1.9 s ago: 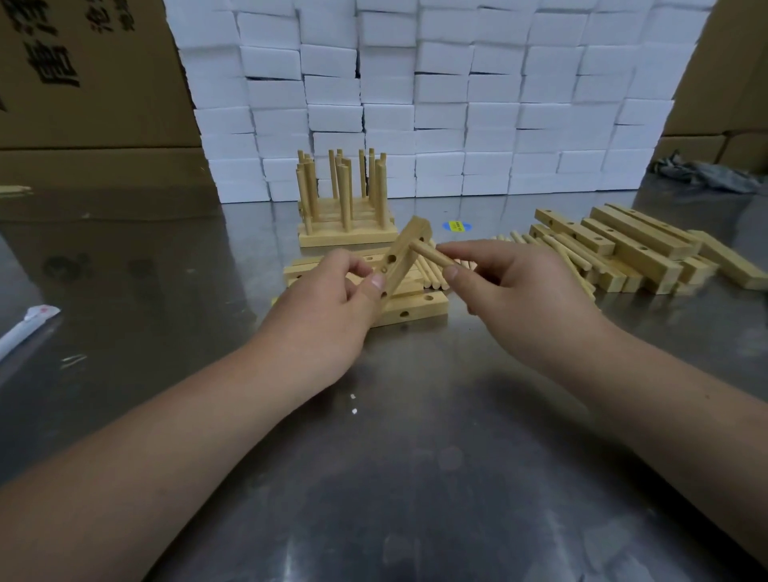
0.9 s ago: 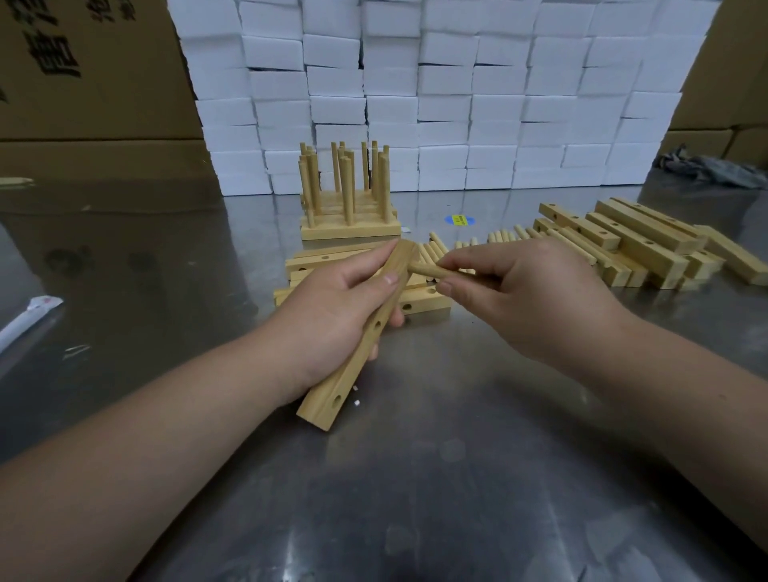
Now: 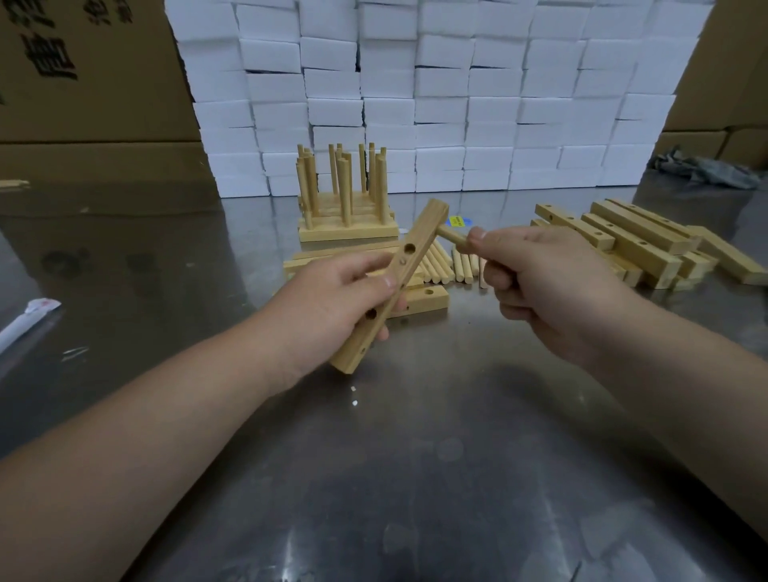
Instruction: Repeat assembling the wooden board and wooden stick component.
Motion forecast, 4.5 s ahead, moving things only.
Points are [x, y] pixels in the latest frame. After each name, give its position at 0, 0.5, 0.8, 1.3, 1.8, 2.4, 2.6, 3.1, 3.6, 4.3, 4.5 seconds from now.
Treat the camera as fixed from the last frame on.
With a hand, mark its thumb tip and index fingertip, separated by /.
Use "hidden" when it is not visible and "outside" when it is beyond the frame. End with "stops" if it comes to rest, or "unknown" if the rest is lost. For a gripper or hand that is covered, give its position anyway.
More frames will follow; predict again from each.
wooden bar with holes: [391, 286] [356, 263] [358, 263] [360, 265] [349, 261] [341, 262] [353, 263] [364, 263] [371, 257] stops
wooden dowel stick: [463, 242] [429, 204] [434, 208] [436, 212] [420, 202] [399, 186] [419, 194] [439, 209] [454, 208] [459, 208] [463, 210]
wooden dowel stick: hidden hidden hidden hidden [526, 266] [412, 257] [418, 257] [421, 272] [427, 267] [412, 268] [411, 268]
left hand: [393, 267]/[417, 250] [349, 242]/[373, 258] [352, 242]/[375, 254] [353, 242]/[379, 255] [343, 238]/[365, 256] [332, 239]/[359, 251] [343, 242]/[370, 251] [359, 242]/[385, 244] [370, 241]/[401, 249] [369, 246]/[388, 282] [370, 245]/[387, 284]
right hand: [463, 229]/[452, 256] [543, 270]/[531, 267] [530, 273]/[518, 254] [507, 271]/[523, 270] [545, 275]/[538, 266] [436, 258]/[434, 243] [438, 254]/[435, 241] [425, 271]/[408, 256] [427, 266]/[411, 244] [420, 271]/[419, 266] [418, 268]/[414, 271]

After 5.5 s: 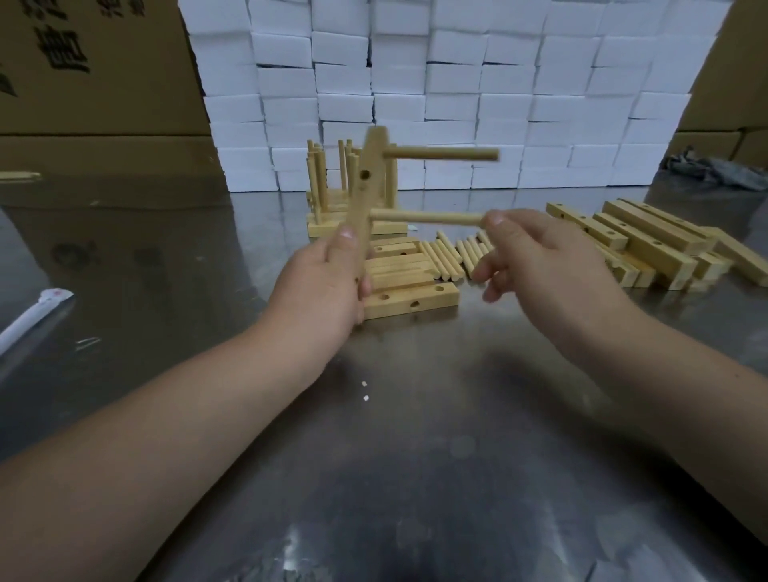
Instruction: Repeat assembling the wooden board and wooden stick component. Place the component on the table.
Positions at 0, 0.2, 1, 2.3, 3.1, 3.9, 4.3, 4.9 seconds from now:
wooden bar with holes: [362, 214] [331, 214] [340, 213] [377, 212] [324, 191] [409, 264] [428, 249] [358, 188]
wooden dowel stick: [442, 154] [390, 143] [404, 145] [461, 145] [373, 89] [491, 189] [506, 183] [399, 120]
wooden dowel stick: [428, 217] [390, 199] [402, 204] [448, 216] [377, 151] [417, 193] [435, 182] [344, 133]
wooden dowel stick: hidden hidden [497, 306] [422, 298] [377, 229] [334, 194] [360, 181] [287, 147]
left hand: [343, 217]/[379, 254] [314, 215]/[354, 246] [323, 218]/[362, 246] [356, 217]/[394, 255] [308, 202]/[362, 226] [328, 227]/[368, 249] [368, 244]/[361, 212] [311, 201]/[299, 189]
right hand: [485, 212]/[464, 239] [560, 247]/[545, 259] [501, 299]/[492, 303] [404, 305]/[379, 280] [478, 220]/[428, 259] [450, 260]/[454, 247] [465, 247]/[471, 233] [473, 250]/[482, 222]

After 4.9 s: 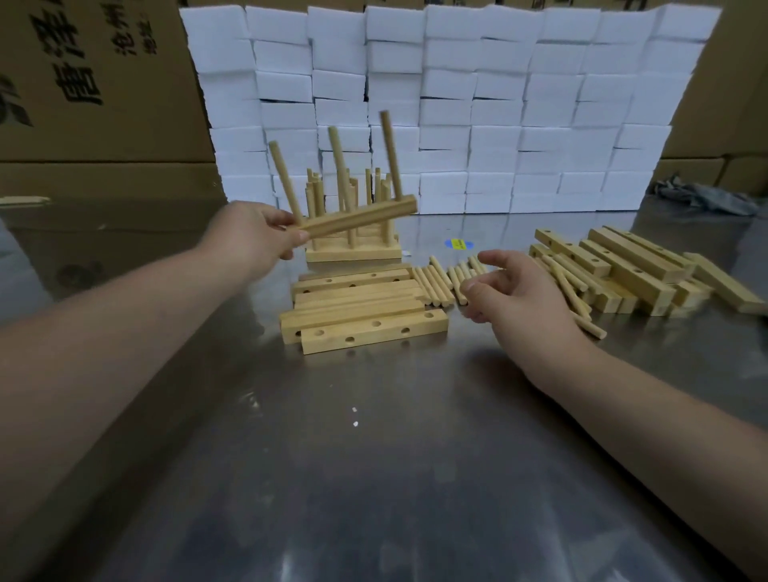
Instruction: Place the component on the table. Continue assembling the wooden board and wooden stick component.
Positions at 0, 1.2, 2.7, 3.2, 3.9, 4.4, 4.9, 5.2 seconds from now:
wooden bar with holes: [353, 218] [359, 257] [349, 267] stops
wooden dowel stick: [391, 156] [388, 218] [387, 224] stops
wooden dowel stick: [340, 169] [353, 218] stops
wooden dowel stick: [286, 182] [313, 223] stops
wooden bar with holes: [374, 331] [374, 331] [381, 330] [385, 330] [377, 314] [369, 339] [366, 352] [368, 355]
wooden dowel stick: [582, 322] [582, 322] [529, 306] [462, 292] [452, 284] [443, 289] [436, 302] [428, 302]
left hand: [308, 231]/[297, 220] [326, 257]/[309, 258] [380, 328]/[374, 312] [394, 332]/[381, 311] [385, 333]/[363, 313] [392, 304]/[415, 279] [386, 288]/[405, 257] [395, 295]/[415, 268]
right hand: [460, 280]/[469, 253] [450, 294]/[441, 301] [537, 312]/[536, 313] [470, 278]/[448, 271] [447, 283]/[448, 287] [444, 289]/[433, 282] [434, 298]/[420, 296] [429, 296]/[419, 297]

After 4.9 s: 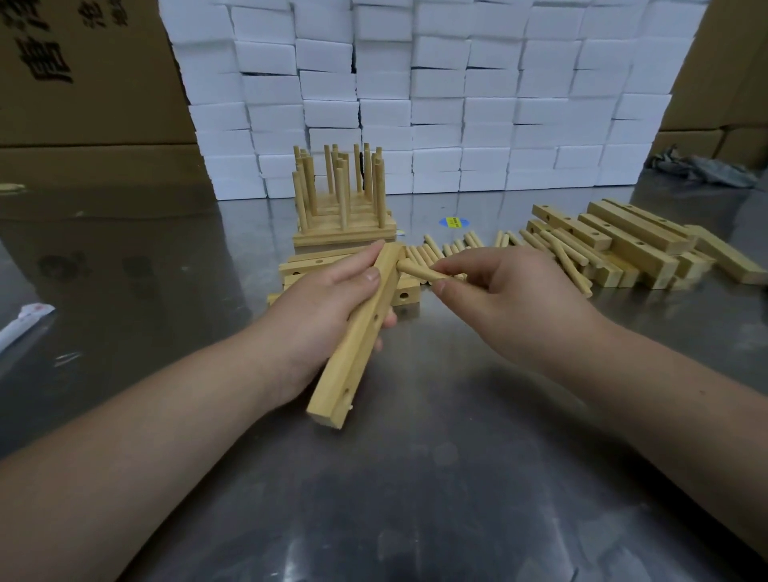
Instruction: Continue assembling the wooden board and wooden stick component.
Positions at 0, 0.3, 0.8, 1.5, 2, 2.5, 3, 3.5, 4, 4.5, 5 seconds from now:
wooden bar with holes: [359, 331] [362, 335] [360, 336] [352, 303] [344, 274] [365, 262] [366, 250] [330, 244] [365, 230] [385, 223] [373, 236]
wooden dowel stick: [432, 276] [424, 276] [430, 282] [406, 288] [401, 324] [403, 323] [407, 312] [463, 233] [391, 313] [383, 315] [407, 316]
left hand: [379, 265]/[398, 231] [388, 272]/[409, 243] [393, 271]/[420, 226] [363, 245]/[384, 246] [354, 253]/[376, 249] [355, 231]/[371, 232] [360, 248]/[371, 212] [326, 237]/[354, 244] [349, 239]/[369, 213] [368, 249]/[386, 204] [363, 247]/[393, 234]
right hand: [430, 274]/[415, 273] [424, 272]/[415, 274] [436, 255]/[428, 299] [414, 280]/[410, 290] [391, 321]/[385, 330] [382, 327]/[361, 317] [390, 313]/[404, 299] [465, 218]/[458, 223] [379, 317]/[356, 305] [376, 311]/[352, 317] [413, 246]/[389, 301]

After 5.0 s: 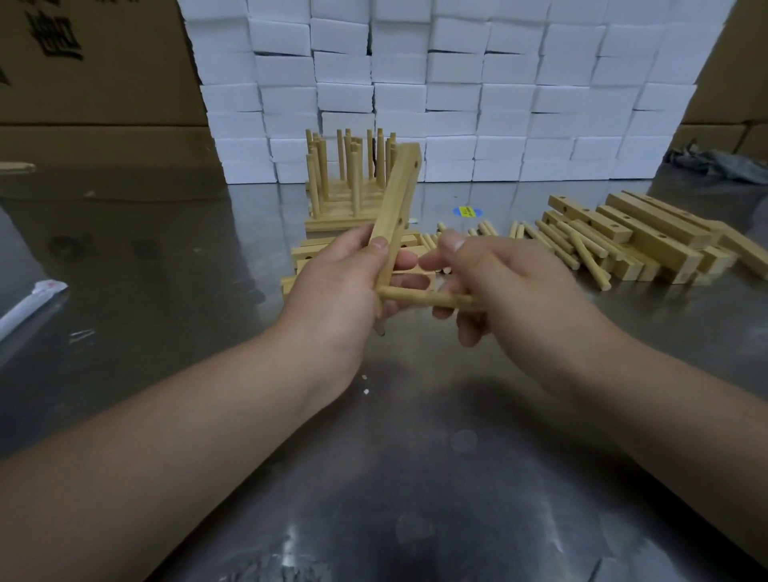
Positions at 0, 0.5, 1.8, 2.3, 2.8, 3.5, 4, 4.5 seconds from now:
wooden bar with holes: [394, 218] [380, 246] [380, 248] [396, 254] [395, 257] [412, 265] [416, 266] [386, 262]
wooden dowel stick: [432, 299] [377, 216] [424, 284] [437, 305] [435, 305] [446, 337] [447, 346] [412, 261]
wooden dowel stick: hidden hidden [440, 258] [446, 287] [448, 248] [440, 269] [451, 275] [431, 214]
left hand: [382, 230]/[413, 218] [368, 254]/[405, 246] [368, 247]/[392, 241] [382, 256]/[412, 237] [382, 258]/[415, 236] [401, 261]/[434, 238] [410, 258]/[440, 240] [384, 258]/[419, 273]
right hand: [439, 228]/[410, 284] [468, 284]/[460, 276] [481, 234]/[443, 225] [451, 257]/[438, 245] [467, 230]/[455, 219] [438, 266]/[444, 275] [451, 246]/[457, 291] [504, 190]/[472, 231]

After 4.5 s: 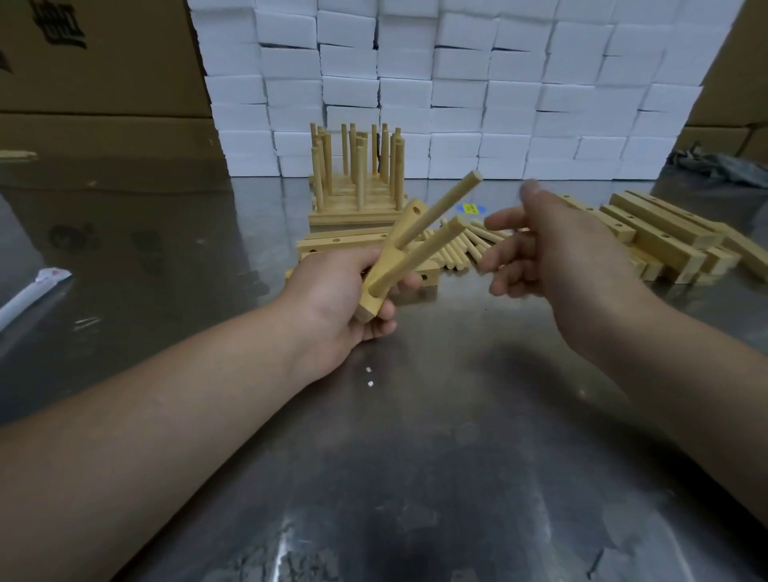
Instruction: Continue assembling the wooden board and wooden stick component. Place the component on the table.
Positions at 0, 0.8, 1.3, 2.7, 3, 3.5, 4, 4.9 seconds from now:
wooden bar with holes: [391, 256] [392, 259] [406, 265] [419, 277] [397, 272] [414, 265] [435, 246] [360, 217]
wooden dowel stick: [418, 256] [429, 279] [438, 307] [445, 334] [397, 256] [347, 203] [373, 183] [312, 172]
wooden dowel stick: [438, 209] [449, 229] [469, 255] [486, 287] [450, 228] [428, 196] [443, 181] [361, 173]
wooden dowel stick: hidden [516, 225] [473, 237] [507, 252] [491, 210] [511, 190] [514, 176] [404, 173]
left hand: [389, 252]/[425, 267] [388, 251]/[412, 253] [395, 254]/[429, 243] [416, 261]/[440, 262] [395, 258]/[422, 266] [360, 230]/[405, 253] [381, 241]/[374, 219] [317, 214]/[307, 202]
right hand: [511, 186]/[478, 227] [532, 221]/[530, 232] [480, 225]/[485, 243] [505, 198]/[489, 249] [600, 129]/[528, 178] [465, 252]/[459, 254] [488, 228]/[479, 238] [481, 239]/[478, 235]

